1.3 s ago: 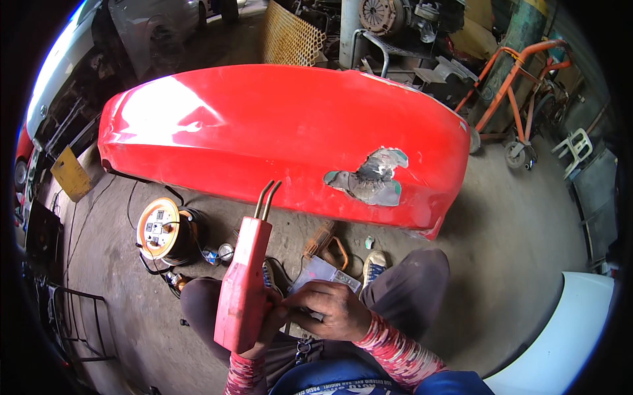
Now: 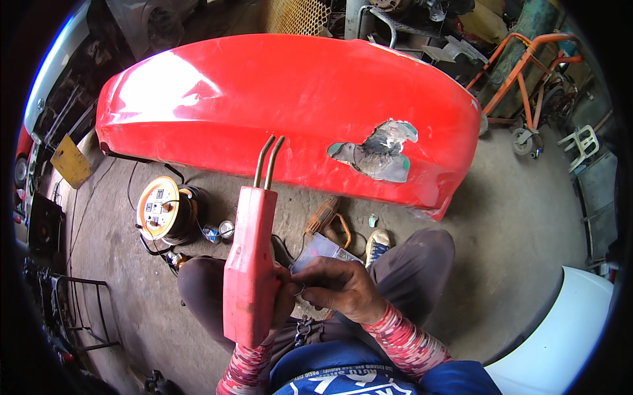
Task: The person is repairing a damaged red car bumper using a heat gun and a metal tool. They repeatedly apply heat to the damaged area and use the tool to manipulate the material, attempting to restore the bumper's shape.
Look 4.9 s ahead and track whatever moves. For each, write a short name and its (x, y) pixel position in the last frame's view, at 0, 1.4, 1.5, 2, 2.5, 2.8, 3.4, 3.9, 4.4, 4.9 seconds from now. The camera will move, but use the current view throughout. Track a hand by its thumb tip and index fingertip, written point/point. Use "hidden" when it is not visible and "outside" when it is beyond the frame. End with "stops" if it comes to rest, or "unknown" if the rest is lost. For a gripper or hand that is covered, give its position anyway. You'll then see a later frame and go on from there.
pink hot stapler gun with two metal prongs: (251, 261) (286, 310) (287, 311) (290, 314) (291, 315) (290, 317) (288, 315) (287, 305) (311, 288) (314, 268)
small metal wire staple: hidden (398, 243) (398, 244) (399, 246) (399, 247) (401, 253) (401, 259) (378, 234) (373, 201) hidden
left hand: (292, 283)/(282, 271) (293, 329)/(293, 308) (298, 330)/(297, 312) (299, 325)/(295, 305) (297, 324)/(296, 310) (296, 325)/(293, 313) (290, 328)/(288, 315) (293, 314)/(293, 304) (316, 310)/(308, 287) (337, 295)/(325, 270)
right hand: (304, 294)/(294, 279) (413, 251)/(401, 230) (412, 250)/(398, 230) (411, 253)/(400, 235) (405, 253)/(396, 235) (408, 258)/(395, 242) (406, 266)/(394, 249) (391, 234)/(377, 228) (386, 203)/(370, 198) (358, 241)/(330, 223)

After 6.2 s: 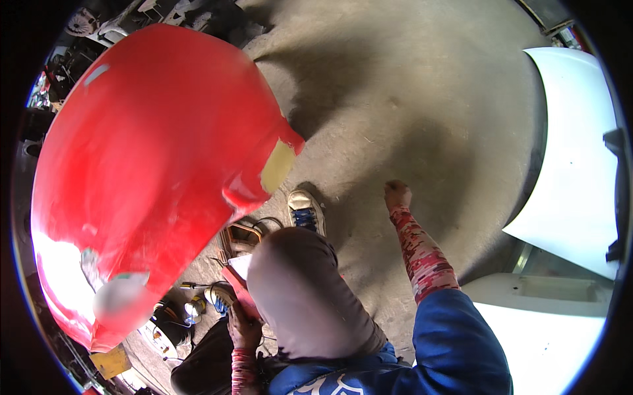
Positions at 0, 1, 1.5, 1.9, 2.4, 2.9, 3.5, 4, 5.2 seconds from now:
pink hot stapler gun with two metal prongs: (240, 291) (270, 294) (270, 298) (273, 299) (238, 285) (238, 318) stops
small metal wire staple: hidden hidden hidden hidden hidden outside (177, 337) (178, 316) (175, 321)
left hand: (254, 317)/(239, 300) (265, 302)/(253, 285) (264, 306)/(254, 290) (275, 302)/(260, 289) (244, 294)/(242, 298) outside (182, 349)/(168, 344) (190, 326)/(183, 325) (188, 327)/(180, 327)
right hand: (386, 184)/(387, 182) (381, 174)/(386, 173) (384, 176)/(385, 170) (384, 176)/(388, 174) (346, 203)/(346, 201) outside (175, 328)/(178, 328) (178, 317)/(186, 318) (170, 321)/(179, 325)

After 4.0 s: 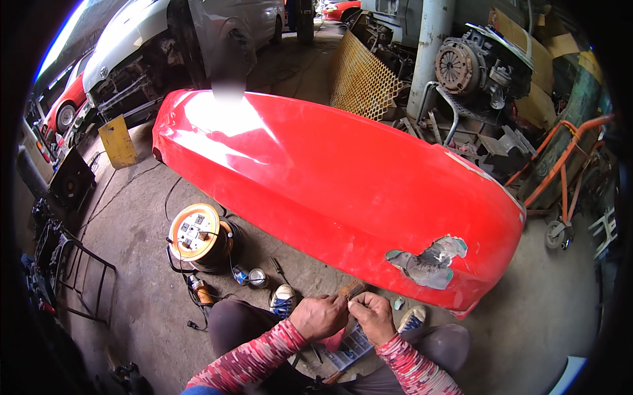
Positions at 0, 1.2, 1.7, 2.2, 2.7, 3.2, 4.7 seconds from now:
left hand: (344, 315)/(338, 308) (348, 315)/(343, 308) (345, 320)/(342, 313) (350, 311)/(350, 300) stops

